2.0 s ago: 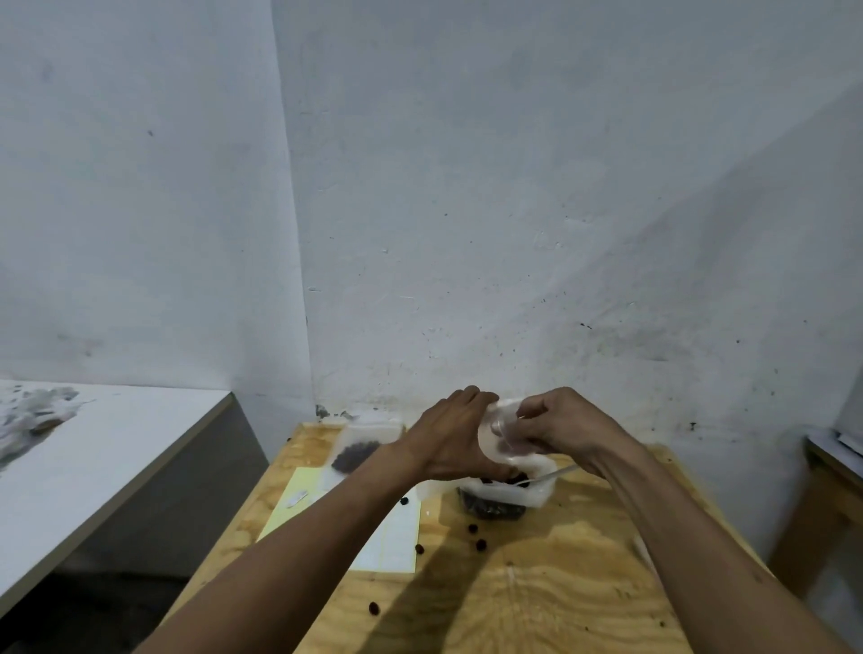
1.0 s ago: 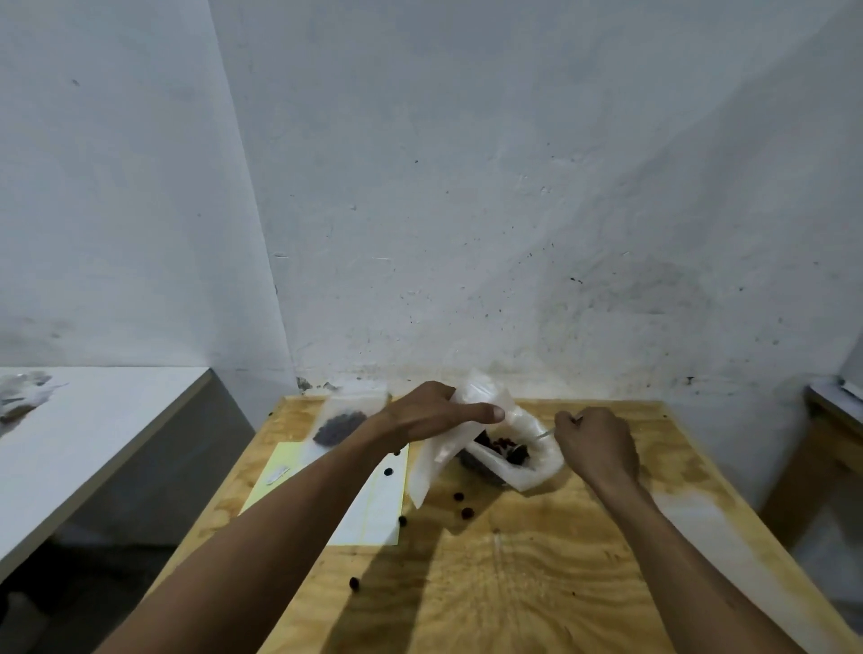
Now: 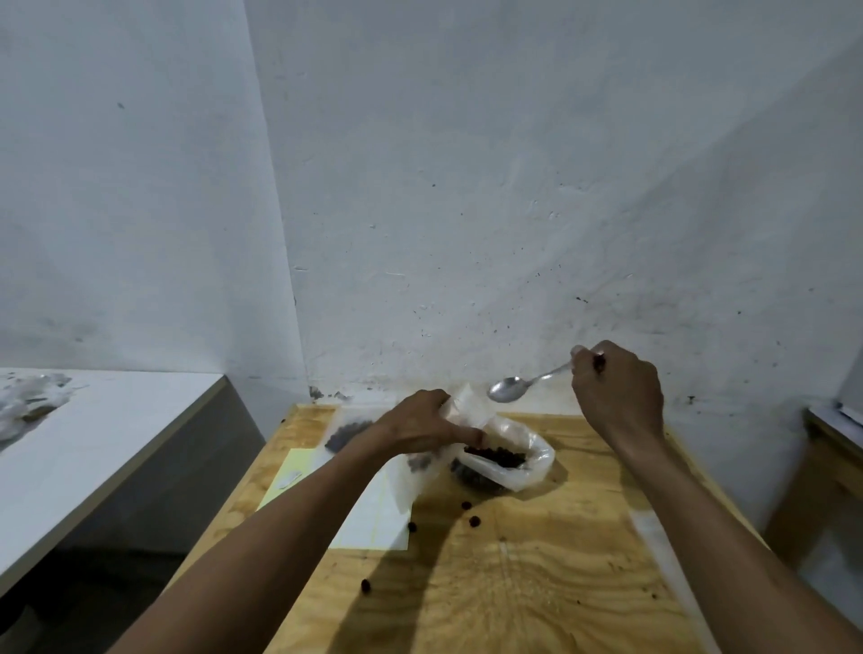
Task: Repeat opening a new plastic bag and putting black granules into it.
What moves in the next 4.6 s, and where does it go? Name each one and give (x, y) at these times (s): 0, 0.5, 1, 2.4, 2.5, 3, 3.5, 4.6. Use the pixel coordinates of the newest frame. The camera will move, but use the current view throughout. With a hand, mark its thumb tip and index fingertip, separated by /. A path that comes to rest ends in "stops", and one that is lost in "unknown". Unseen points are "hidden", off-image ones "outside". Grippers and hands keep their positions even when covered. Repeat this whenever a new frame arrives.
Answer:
metal spoon: (542, 376) (546, 458) (551, 394) (550, 382) (534, 375) (547, 453) stops
small clear zip bag: (434, 445) (462, 471) (428, 457) (431, 460) (436, 464) (449, 447) (482, 416) (445, 427)
left hand: (486, 438)/(459, 419) (509, 435)/(482, 439) (488, 439)/(449, 414) (498, 444)/(460, 432) (501, 447)/(463, 435) (491, 404)/(456, 411) (476, 347)/(451, 362) (430, 361)/(434, 370)
right hand: (581, 345)/(582, 376) (581, 444)/(580, 471) (596, 378)/(586, 397) (595, 351)/(587, 379) (569, 343)/(567, 372) (552, 414)/(582, 453) (486, 443)/(488, 439) (471, 377)/(484, 400)

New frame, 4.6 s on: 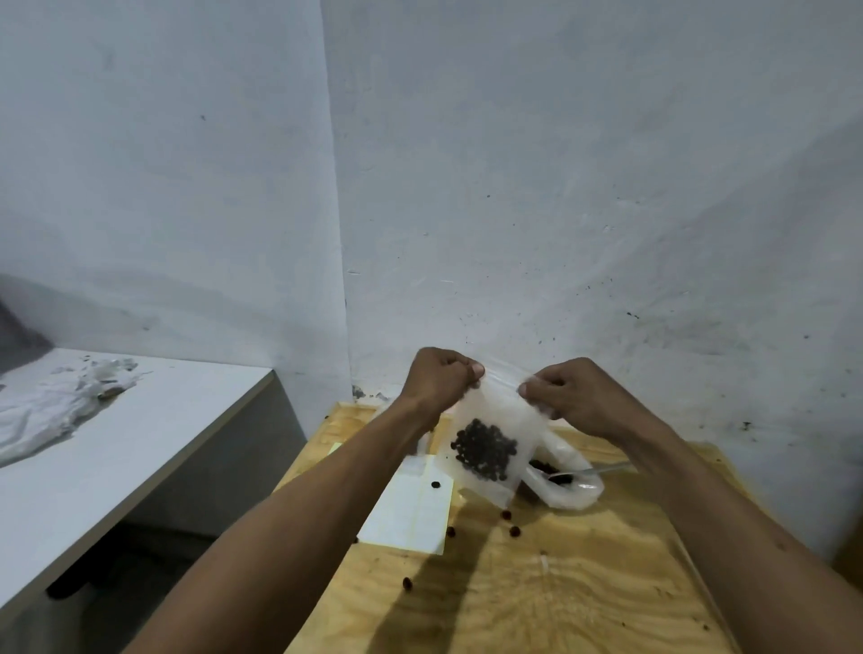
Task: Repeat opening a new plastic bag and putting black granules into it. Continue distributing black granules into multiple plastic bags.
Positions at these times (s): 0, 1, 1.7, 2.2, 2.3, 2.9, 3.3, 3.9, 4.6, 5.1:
small clear zip bag: (489, 434) (409, 408) (400, 429) stops
small clear zip bag: (727, 582) (727, 582) (727, 582) (727, 582) (727, 582) (794, 631) (792, 620) (643, 420) (565, 420) (573, 404)
left hand: (479, 368)/(483, 377) (399, 399)/(384, 394) (384, 406)/(363, 397) (538, 396)/(529, 380) (596, 426)/(586, 409) (725, 612)/(685, 526) (733, 580)/(680, 515) (623, 396)/(625, 398) (529, 376)/(534, 397) (561, 377)/(561, 382)
right hand: (521, 386)/(533, 410) (417, 402)/(436, 409) (408, 408)/(431, 419) (587, 390)/(600, 390) (648, 417)/(659, 431) (776, 582)/(797, 559) (801, 554)/(793, 554) (675, 376)/(667, 411) (586, 394)/(597, 426) (581, 380)/(574, 407)

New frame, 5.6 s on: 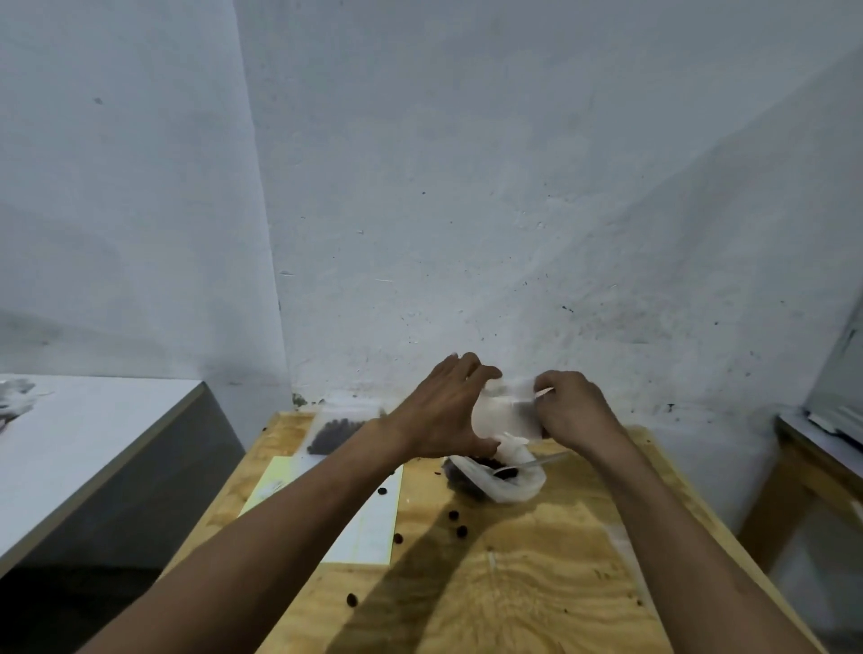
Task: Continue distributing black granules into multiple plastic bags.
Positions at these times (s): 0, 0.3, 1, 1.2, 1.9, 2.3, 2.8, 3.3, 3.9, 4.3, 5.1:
metal spoon: (534, 463) (534, 463) (526, 465) (525, 454) (543, 432) (520, 390) (537, 448) (549, 452) (530, 376) (537, 453) (542, 388)
small clear zip bag: (507, 410) (493, 422) (444, 492) (442, 485) (427, 463) (433, 464) (462, 485) (445, 462) (442, 466) (455, 481) (426, 458)
left hand: (502, 446)/(494, 373) (505, 462)/(492, 377) (498, 462)/(466, 458) (491, 443)/(460, 450) (479, 447)/(450, 415) (481, 450)/(457, 416) (511, 448)/(481, 457) (497, 438)/(470, 420) (488, 440)/(471, 421) (509, 445)/(477, 452) (473, 437)/(456, 423)
right hand: (535, 406)/(525, 402) (503, 412)/(505, 424) (544, 447)/(547, 483) (557, 434)/(562, 471) (581, 413)/(565, 438) (553, 362)/(546, 395) (558, 414)/(569, 445) (586, 443)/(576, 468) (564, 350)/(554, 378) (566, 418)/(572, 455) (583, 366)/(573, 394)

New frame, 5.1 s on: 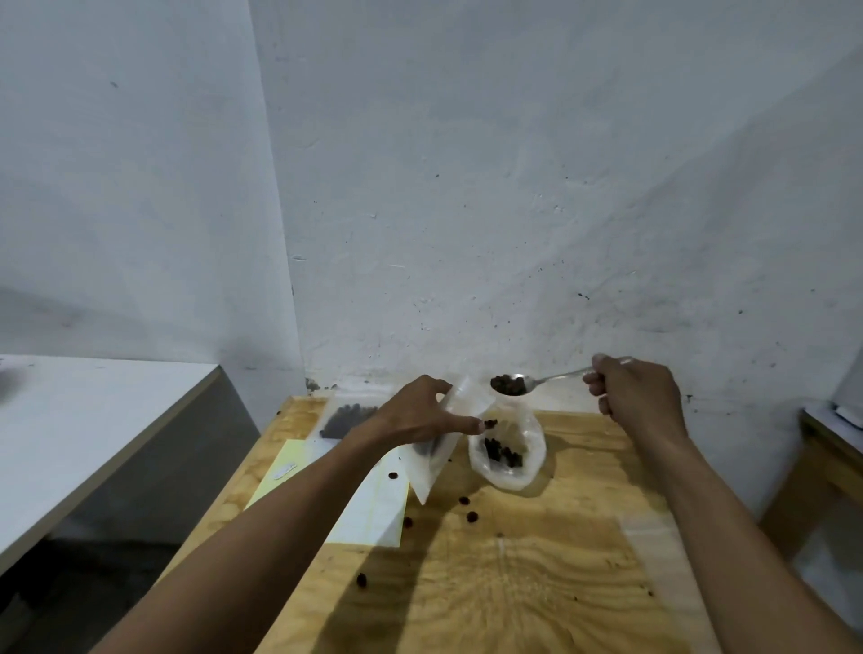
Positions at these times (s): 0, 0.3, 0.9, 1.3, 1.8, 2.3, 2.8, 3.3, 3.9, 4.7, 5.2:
metal spoon: (556, 376) (559, 364) hidden hidden hidden hidden (547, 465) stops
small clear zip bag: (437, 444) (446, 437) (467, 404) (488, 405) (480, 456) (455, 434) (416, 413) (347, 422) stops
small clear zip bag: (661, 569) (661, 569) (661, 569) (661, 569) (661, 569) (661, 569) (661, 569) (661, 569) (661, 569) (661, 569) outside
left hand: (484, 424)/(468, 409) (490, 410)/(467, 398) (490, 355)/(457, 382) (457, 344)/(458, 353) (488, 376)/(486, 389) (446, 359)/(446, 370) (402, 410)/(390, 414) (332, 414)/(309, 420) (331, 399)/(322, 395) (681, 553)/(646, 510) (693, 547)/(625, 476)
right hand: (598, 354)/(587, 382) (601, 336)/(588, 371) (486, 409)/(498, 440) (481, 444)/(486, 435) (494, 390)/(499, 394) (493, 373)/(508, 394) (422, 409)/(441, 417) (352, 413)/(372, 420) (363, 394)/(393, 390) (713, 533)/(756, 551) (730, 529)/(724, 520)

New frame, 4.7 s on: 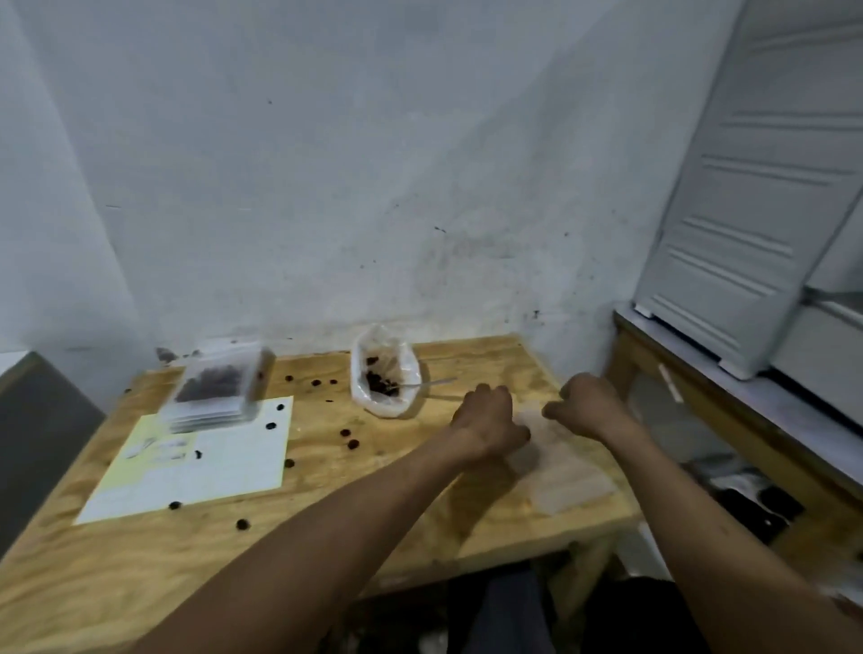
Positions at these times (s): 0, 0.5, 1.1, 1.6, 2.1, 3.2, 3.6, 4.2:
small clear zip bag: (556, 465) (563, 439) (469, 296) (413, 313) (374, 312) (366, 324) (325, 365) (342, 380)
left hand: (525, 429)/(501, 404) (533, 422)/(485, 381) (440, 289)/(446, 290) (400, 277)/(399, 294) (387, 291)/(387, 292) (393, 365)/(379, 305) (379, 345)/(349, 343) (396, 350)/(387, 359)
right hand: (548, 410)/(573, 413) (558, 403)/(555, 399) (495, 251)/(484, 289) (395, 260)/(399, 283) (406, 298)/(422, 301) (374, 333)/(396, 344) (403, 357)/(423, 369) (428, 393)/(435, 406)

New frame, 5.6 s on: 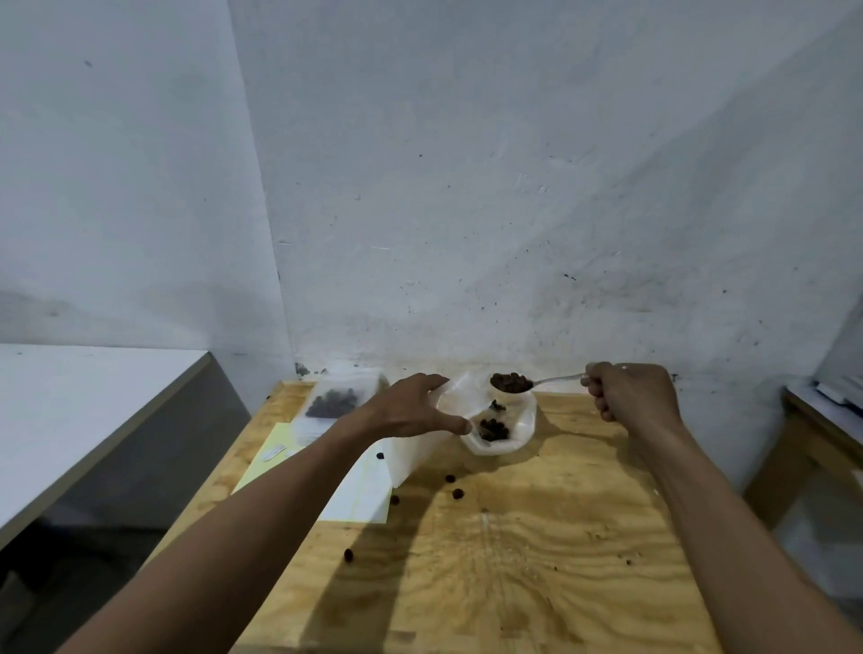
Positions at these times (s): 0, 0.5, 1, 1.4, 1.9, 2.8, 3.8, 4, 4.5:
metal spoon: (553, 378) (548, 389) (561, 434) (548, 435) (551, 375) (541, 413) (556, 386) (530, 374) (530, 421)
small clear zip bag: (425, 434) (448, 436) (480, 428) (450, 439) (430, 440) (451, 463) (432, 440) (438, 437) (445, 423)
left hand: (471, 422)/(451, 379) (490, 403)/(465, 416) (524, 399)/(499, 413) (502, 416)/(468, 416) (476, 425)/(460, 396) (508, 436)/(481, 435) (480, 422)/(466, 415) (483, 418)/(462, 420) (478, 398)/(473, 416)
right hand: (591, 369)/(581, 386) (576, 364)/(577, 394) (592, 423)/(593, 459) (579, 432)/(567, 458) (591, 364)/(581, 387) (567, 397)/(570, 422) (593, 376)/(583, 400) (561, 352)/(556, 380) (557, 407)/(561, 435)

